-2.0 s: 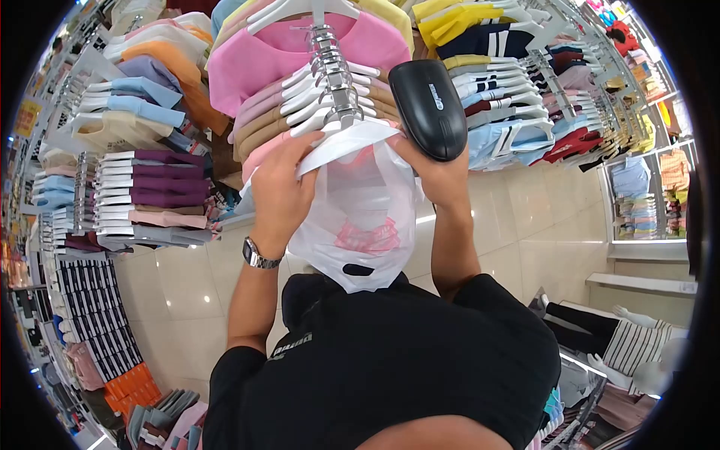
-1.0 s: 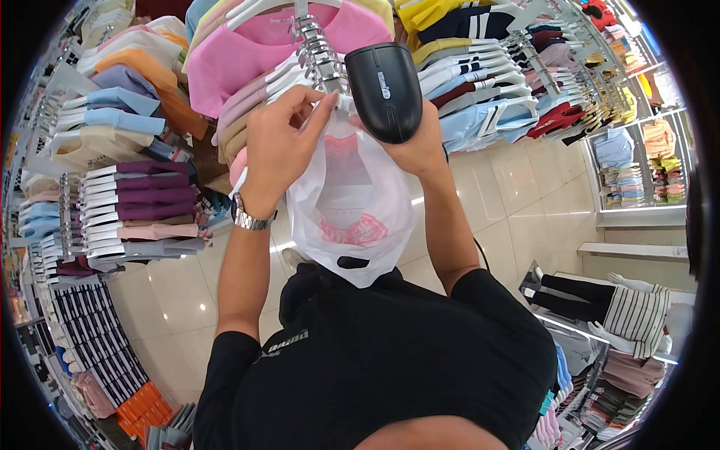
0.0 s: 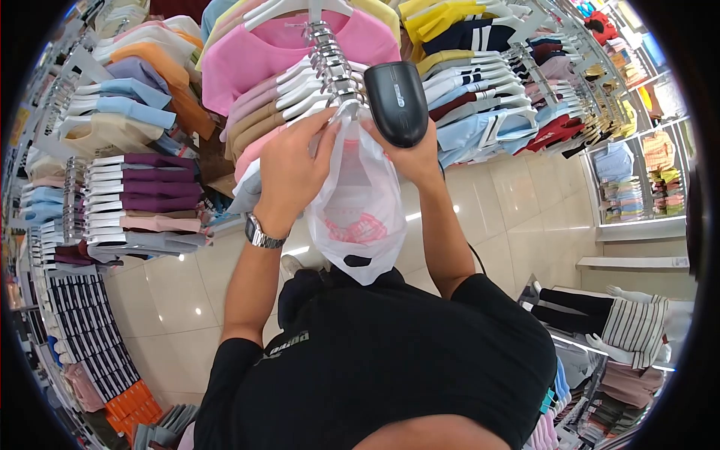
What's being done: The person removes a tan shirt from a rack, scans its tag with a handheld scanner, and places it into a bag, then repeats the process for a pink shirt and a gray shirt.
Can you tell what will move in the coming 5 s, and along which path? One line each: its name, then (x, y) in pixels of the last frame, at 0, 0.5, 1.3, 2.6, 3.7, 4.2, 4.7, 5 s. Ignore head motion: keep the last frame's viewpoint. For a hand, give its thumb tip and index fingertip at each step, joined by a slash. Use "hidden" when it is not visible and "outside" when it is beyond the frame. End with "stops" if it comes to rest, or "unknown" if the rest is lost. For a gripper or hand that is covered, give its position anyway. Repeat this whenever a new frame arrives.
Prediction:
black handheld barcode scanner: (396, 103) (404, 105) (427, 128) (167, 258) (145, 226) (144, 238) (133, 244) (133, 246)
left hand: (336, 127)/(333, 111) (338, 126)/(329, 100) (320, 165)/(306, 145) (162, 312)/(155, 303) (95, 262)/(92, 253) stops
right hand: (365, 128)/(376, 111) (373, 128)/(384, 110) (399, 150)/(405, 126) (171, 287)/(170, 270) (144, 248)/(147, 224) (142, 260)/(150, 241) (133, 267)/(138, 244) (136, 270)/(137, 247)

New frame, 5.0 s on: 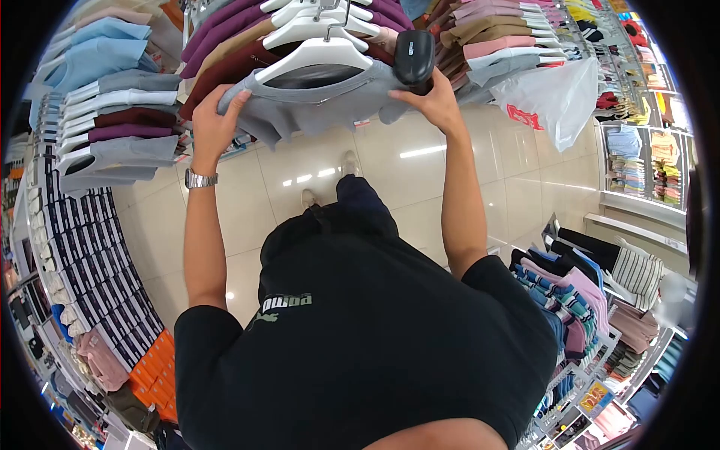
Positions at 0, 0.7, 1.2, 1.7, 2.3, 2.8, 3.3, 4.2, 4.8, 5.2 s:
black handheld barcode scanner: (414, 61) (426, 74) (406, 57) (394, 60) (414, 75) (444, 116) (504, 169) (527, 170) (540, 201) (576, 202)
gray short-sleeved shirt: (317, 107) (311, 112) (312, 104) (311, 101) (324, 105) (355, 139) (380, 181) (419, 169) (429, 168) (445, 182)
left hand: (248, 91)/(238, 88) (207, 97)/(213, 89) (206, 108)/(213, 95) (224, 111)/(228, 97) (248, 105)/(262, 100) (281, 123)/(280, 127) (299, 143)/(284, 150) (427, 172)/(434, 174) (449, 156)/(442, 149) (433, 131)/(444, 134)
right hand: (394, 95)/(407, 66) (397, 102)/(414, 78) (388, 86)/(402, 58) (382, 87)/(392, 53) (390, 98)/(410, 76) (421, 143)/(438, 124) (483, 210)/(492, 183) (522, 178)/(511, 164) (533, 222)/(529, 182) (566, 223)/(569, 181)

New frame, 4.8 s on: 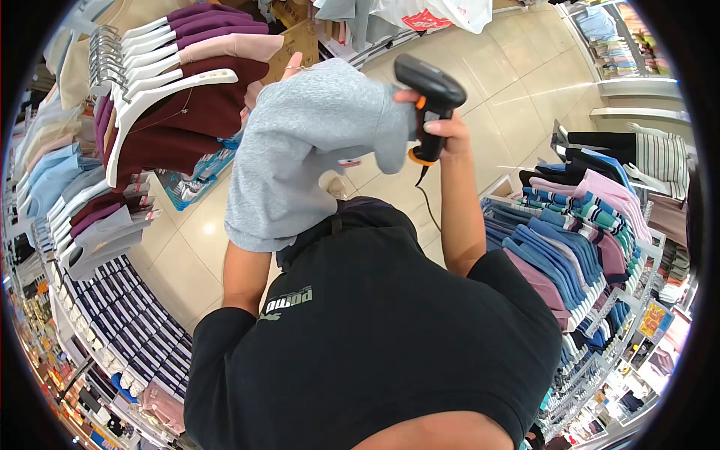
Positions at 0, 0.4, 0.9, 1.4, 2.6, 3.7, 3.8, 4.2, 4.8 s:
black handheld barcode scanner: (433, 97) (485, 69) (482, 56) (493, 44) (522, 21) (430, 109) (416, 124) (416, 112) (395, 118)
gray short-sleeved shirt: (309, 129) (328, 138) (313, 146) (345, 130) (320, 114) (303, 138) (302, 137) (309, 139) (300, 148)
left hand: (285, 113)/(293, 107) (262, 100)/(291, 91) (227, 151)/(263, 133) (262, 176)/(272, 170) (218, 123)/(248, 117) (308, 126)/(327, 127) (306, 128)/(323, 128) (294, 136)/(311, 134) (295, 146)/(310, 140)
right hand: (434, 128)/(406, 82) (484, 106)/(460, 49) (494, 100)/(463, 43) (502, 89)/(472, 27) (526, 43)/outside (416, 138)/(401, 100) (407, 156)/(387, 112) (421, 131)/(385, 102) (402, 141)/(370, 123)

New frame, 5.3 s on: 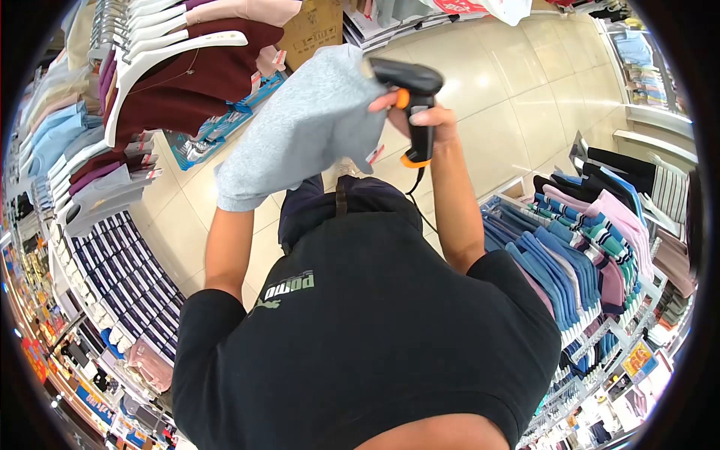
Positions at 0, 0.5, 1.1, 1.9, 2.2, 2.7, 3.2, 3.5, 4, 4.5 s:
black handheld barcode scanner: (414, 92) (462, 70) (452, 52) (427, 35) (410, 71) (387, 90) (435, 76) (438, 68) (425, 68) (339, 78)
gray short-sleeved shirt: (306, 124) (307, 108) (289, 101) (309, 108) (281, 109) (280, 118) (286, 114) (289, 109) (294, 102) (295, 119)
left hand: (296, 110)/(312, 101) (233, 118)/(235, 109) (238, 122)/(236, 112) (289, 88)/(298, 71) (289, 85)/(297, 69) (276, 86)/(280, 67) (222, 124)/(217, 108) (220, 133)/(213, 119) (193, 133)/(218, 109) (251, 94)/(309, 82)
right hand: (425, 117)/(382, 78) (470, 98)/(439, 45) (444, 82)/(434, 39) (419, 61)/(389, 21) (412, 92)/(369, 70) (402, 103)/(349, 80) (450, 87)/(399, 56) (458, 83)/(408, 52) (429, 79)/(385, 48) (341, 83)/(300, 74)

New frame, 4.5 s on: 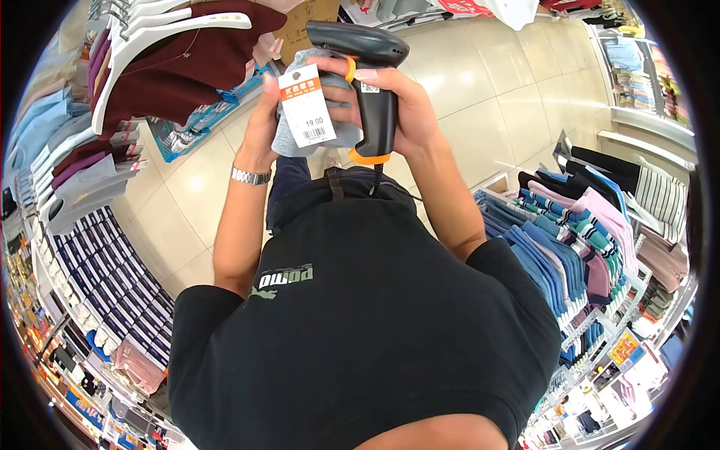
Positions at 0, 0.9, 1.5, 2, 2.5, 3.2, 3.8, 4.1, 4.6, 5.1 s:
black handheld barcode scanner: (367, 65) (389, 86) (364, 119) (369, 116) (354, 115) (357, 110) (319, 140) (320, 135) (323, 136) (324, 131)
gray short-sleeved shirt: (312, 105) (290, 101) (278, 88) (275, 90) (270, 93) (267, 92) (271, 90) stops
left hand: (264, 76)/(322, 69) (282, 78)/(294, 69) (270, 72)/(281, 60) (267, 77)/(276, 63) (265, 80)/(271, 69) (256, 76)/(263, 65) (260, 75)/(267, 65) (263, 77)/(268, 67) stops
right hand: (372, 70)/(322, 58) (374, 143)/(341, 91) (366, 161)/(331, 96) (385, 151)/(326, 95) (362, 144)/(318, 97) (343, 148)/(348, 133) (324, 172)/(322, 166) (325, 165)/(324, 163) (327, 160)/(335, 170) (330, 159)/(334, 162)

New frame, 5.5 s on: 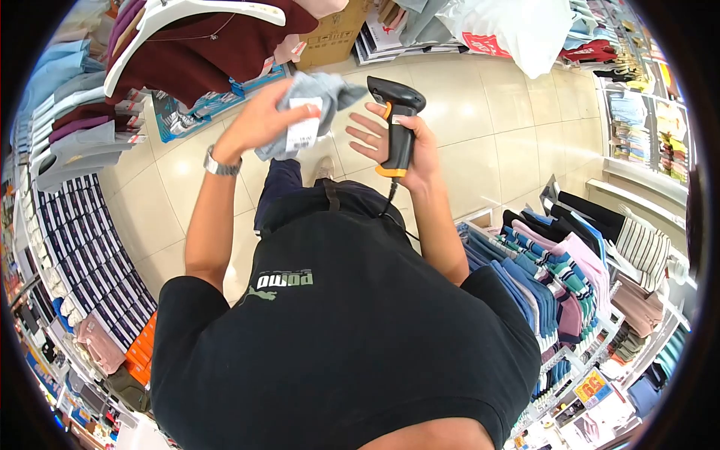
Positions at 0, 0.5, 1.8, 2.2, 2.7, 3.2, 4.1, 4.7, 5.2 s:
black handheld barcode scanner: (398, 110) (410, 83) (547, 120) (491, 143) (430, 101) (422, 50) (461, 10) (382, 69) (386, 89)
gray short-sleeved shirt: (306, 110) (348, 111) (443, 134) (398, 93) (366, 79) (331, 83) (364, 74) (341, 90) (335, 114)
left hand: (313, 110)/(316, 97) (346, 164)/(332, 153) (376, 110)/(377, 111) (369, 54)/(362, 55) (403, 61)/(383, 62) (340, 34)/(316, 45) (292, 43)/(280, 49) (341, 85)/(351, 84) (333, 101)/(340, 102)
right hand: (403, 118)/(367, 108) (421, 88)/(390, 72) (555, 160)/(550, 113) (487, 157)/(478, 127) (410, 117)/(420, 107) (386, 82)/(400, 66) (437, 65)/(453, 40) (357, 101)/(377, 73) (357, 117)/(371, 96)

